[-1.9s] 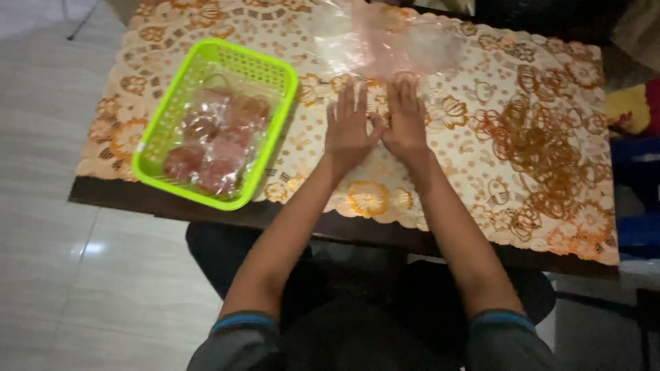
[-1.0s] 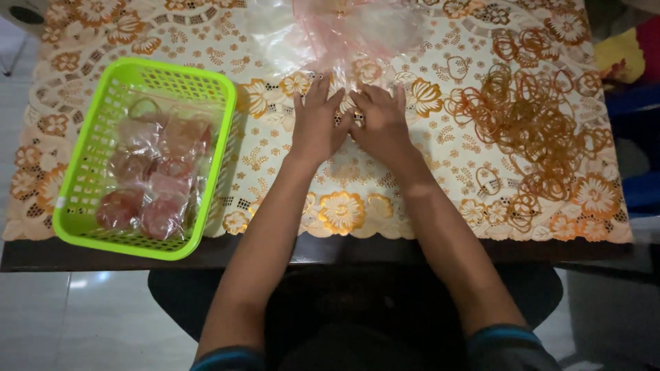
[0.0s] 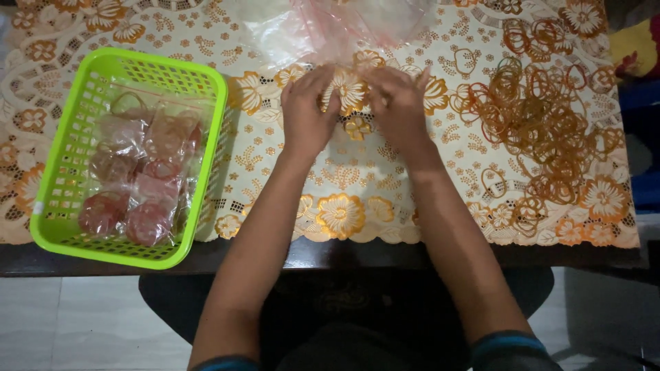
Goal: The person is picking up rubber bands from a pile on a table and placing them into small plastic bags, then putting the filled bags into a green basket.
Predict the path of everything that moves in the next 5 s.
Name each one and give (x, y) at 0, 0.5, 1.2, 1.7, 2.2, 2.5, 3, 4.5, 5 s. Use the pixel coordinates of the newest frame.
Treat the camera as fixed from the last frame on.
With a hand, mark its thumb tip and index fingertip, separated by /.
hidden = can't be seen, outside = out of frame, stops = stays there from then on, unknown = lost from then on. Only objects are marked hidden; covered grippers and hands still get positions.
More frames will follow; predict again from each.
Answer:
small clear plastic bag: (349, 70) (353, 79) (349, 82) (389, 84) (361, 82) (362, 82) (362, 78) (360, 99) (361, 100)
left hand: (335, 93)/(334, 70) (350, 104)/(345, 78) (351, 102)/(353, 107) (377, 107)/(382, 110) (362, 110)/(363, 104) (360, 100)/(362, 97) (362, 107)/(356, 101) (364, 108)/(359, 97) (354, 110)/(358, 99)
right hand: (368, 93)/(358, 76) (370, 92)/(367, 84) (478, 78)/(472, 74) (473, 62)/(473, 50) (365, 103)/(366, 103) (371, 95)/(363, 103) (362, 106)/(361, 110) (353, 122)/(370, 129) (360, 122)/(377, 131)

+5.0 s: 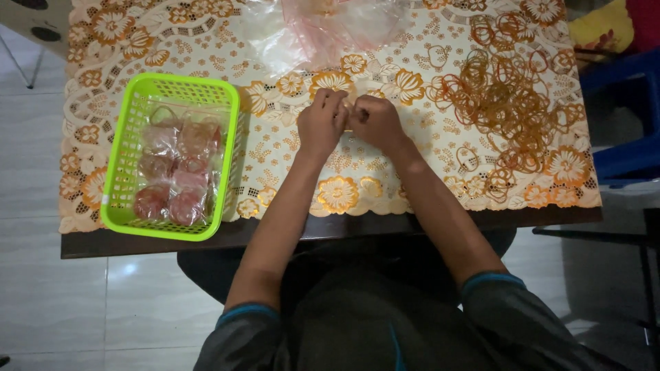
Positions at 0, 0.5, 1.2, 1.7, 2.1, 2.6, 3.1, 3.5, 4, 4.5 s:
left hand: (343, 104)/(346, 94) (343, 101)/(341, 96) (342, 104)/(340, 100) (341, 102)/(329, 103) (342, 104)/(332, 108) (353, 111)/(338, 93) (351, 106)/(352, 81) stops
right hand: (349, 113)/(363, 120) (355, 109)/(368, 117) (360, 99)/(359, 97) (362, 100)/(368, 106) (356, 105)/(365, 112) (365, 93)/(368, 105) (358, 106)/(360, 108) (355, 108)/(355, 106) stops

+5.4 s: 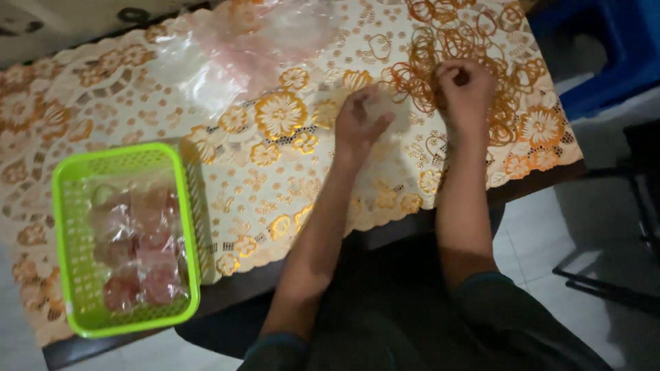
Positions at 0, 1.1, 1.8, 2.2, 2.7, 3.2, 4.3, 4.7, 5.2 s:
small clear plastic bag: (379, 106) (361, 119) (357, 124) (347, 132) (331, 136) (347, 137) (352, 139) (370, 140) (373, 151)
yellowish rubber band: hidden (381, 99) (378, 102) (380, 100) (369, 120) (385, 110) (390, 121) (383, 125) hidden
left hand: (390, 112)/(374, 91) (366, 104)/(364, 95) (347, 103)/(372, 102) (337, 111)/(364, 101) (312, 113)/(347, 101) (340, 120)/(371, 112) (369, 135)/(380, 122) (375, 137)/(391, 137) (385, 143)/(391, 148)
right hand: (447, 76)/(435, 68) (386, 82)/(377, 82) (380, 91)/(375, 90) (381, 92)/(378, 84) (381, 123)/(373, 111) (399, 89)/(397, 103) (398, 115)/(398, 121) (388, 116)/(386, 120) (381, 140)/(375, 145)

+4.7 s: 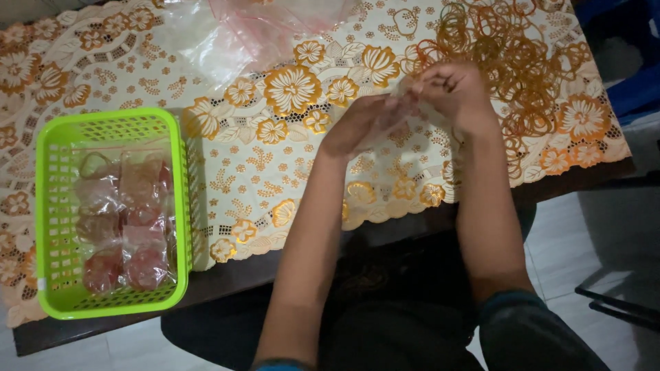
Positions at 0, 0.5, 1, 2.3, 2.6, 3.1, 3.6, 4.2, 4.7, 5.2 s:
small clear plastic bag: (392, 111) (395, 122) (402, 126) (392, 114) (394, 114) (390, 112) (378, 97) (378, 88) (377, 87) (373, 85)
yellowish rubber band: (408, 95) hidden hidden hidden hidden hidden hidden hidden (373, 101) (370, 98)
left hand: (400, 104)/(416, 110) (410, 111)/(416, 120) (410, 109)/(412, 124) (399, 87)/(403, 115) (401, 84)/(407, 110) (398, 83)/(406, 110) (369, 70)/(402, 77) (361, 59)/(400, 68) (364, 54)/(404, 66) (357, 56)/(398, 62)
right hand: (414, 85)/(412, 88) (406, 109)/(398, 114) (416, 110)/(413, 132) (406, 111)/(393, 102) (412, 99)/(396, 88) (397, 105)/(392, 100) (465, 46)/(455, 52) (435, 42)/(439, 49) (422, 53)/(423, 45) (432, 32)/(437, 27)

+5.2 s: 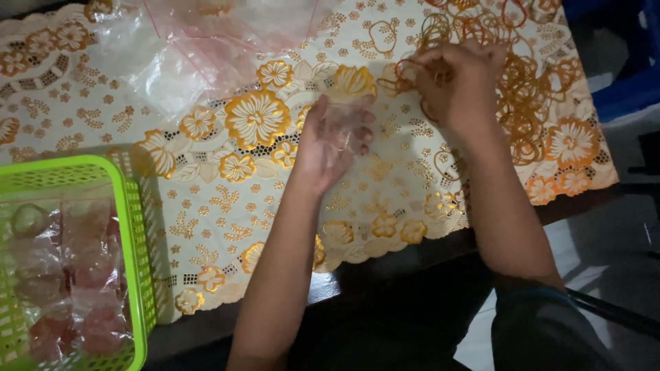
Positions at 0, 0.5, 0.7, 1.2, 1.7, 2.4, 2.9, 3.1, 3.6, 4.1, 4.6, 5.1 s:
small clear plastic bag: (344, 128) (330, 120) (331, 122) (340, 127) (335, 129) (336, 135) (355, 139) (354, 138) (365, 147) (373, 156) (373, 156) (368, 154)
brownish rubber band: (400, 78) (397, 82) (392, 90) (377, 109) (382, 101) (372, 146) (396, 128) (408, 96) hidden hidden hidden hidden
left hand: (325, 99)/(371, 100) (297, 96)/(345, 82) (299, 98)/(346, 84) (313, 99)/(359, 92) (310, 99)/(361, 94) (308, 105)/(360, 98) (332, 112)/(382, 110) (338, 112)/(382, 112) (370, 128)/(387, 130) (379, 137)/(392, 139) (380, 137)/(395, 150) (369, 126)/(387, 145)
right hand: (408, 69)/(414, 64) (411, 76)/(406, 62) (398, 85)/(396, 75) (376, 94)/(374, 90) (396, 89)/(393, 74) (381, 138)/(376, 151) (410, 127)/(405, 132) (414, 85)/(413, 94) (380, 136)/(369, 138) (381, 175)/(353, 167) (387, 169)/(369, 163) (375, 163)/(361, 150)

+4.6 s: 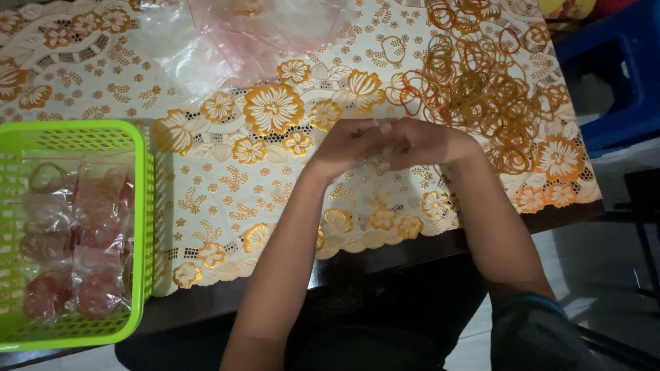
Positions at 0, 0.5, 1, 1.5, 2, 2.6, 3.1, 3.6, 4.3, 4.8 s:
small clear plastic bag: (377, 144) (373, 141) (371, 139) (381, 111) (379, 106) (382, 108) (381, 108) (367, 132) (371, 150) (374, 131)
left hand: (387, 123)/(399, 136) (377, 113)/(391, 132) (377, 113)/(392, 129) (373, 106)/(376, 100) (367, 107)/(370, 111) (369, 107)/(367, 110) (365, 107)/(363, 110) (322, 87)/(372, 91) (369, 108)/(404, 150) (361, 99)/(399, 121)
right hand: (389, 160)/(372, 155) (379, 151)/(366, 141) (376, 151)/(367, 144) (394, 102)/(387, 100) (392, 95)/(387, 89) (393, 97)/(395, 91) (397, 93)/(396, 90) (384, 121)/(379, 114) (387, 132)/(380, 125) (441, 89)/(440, 88)

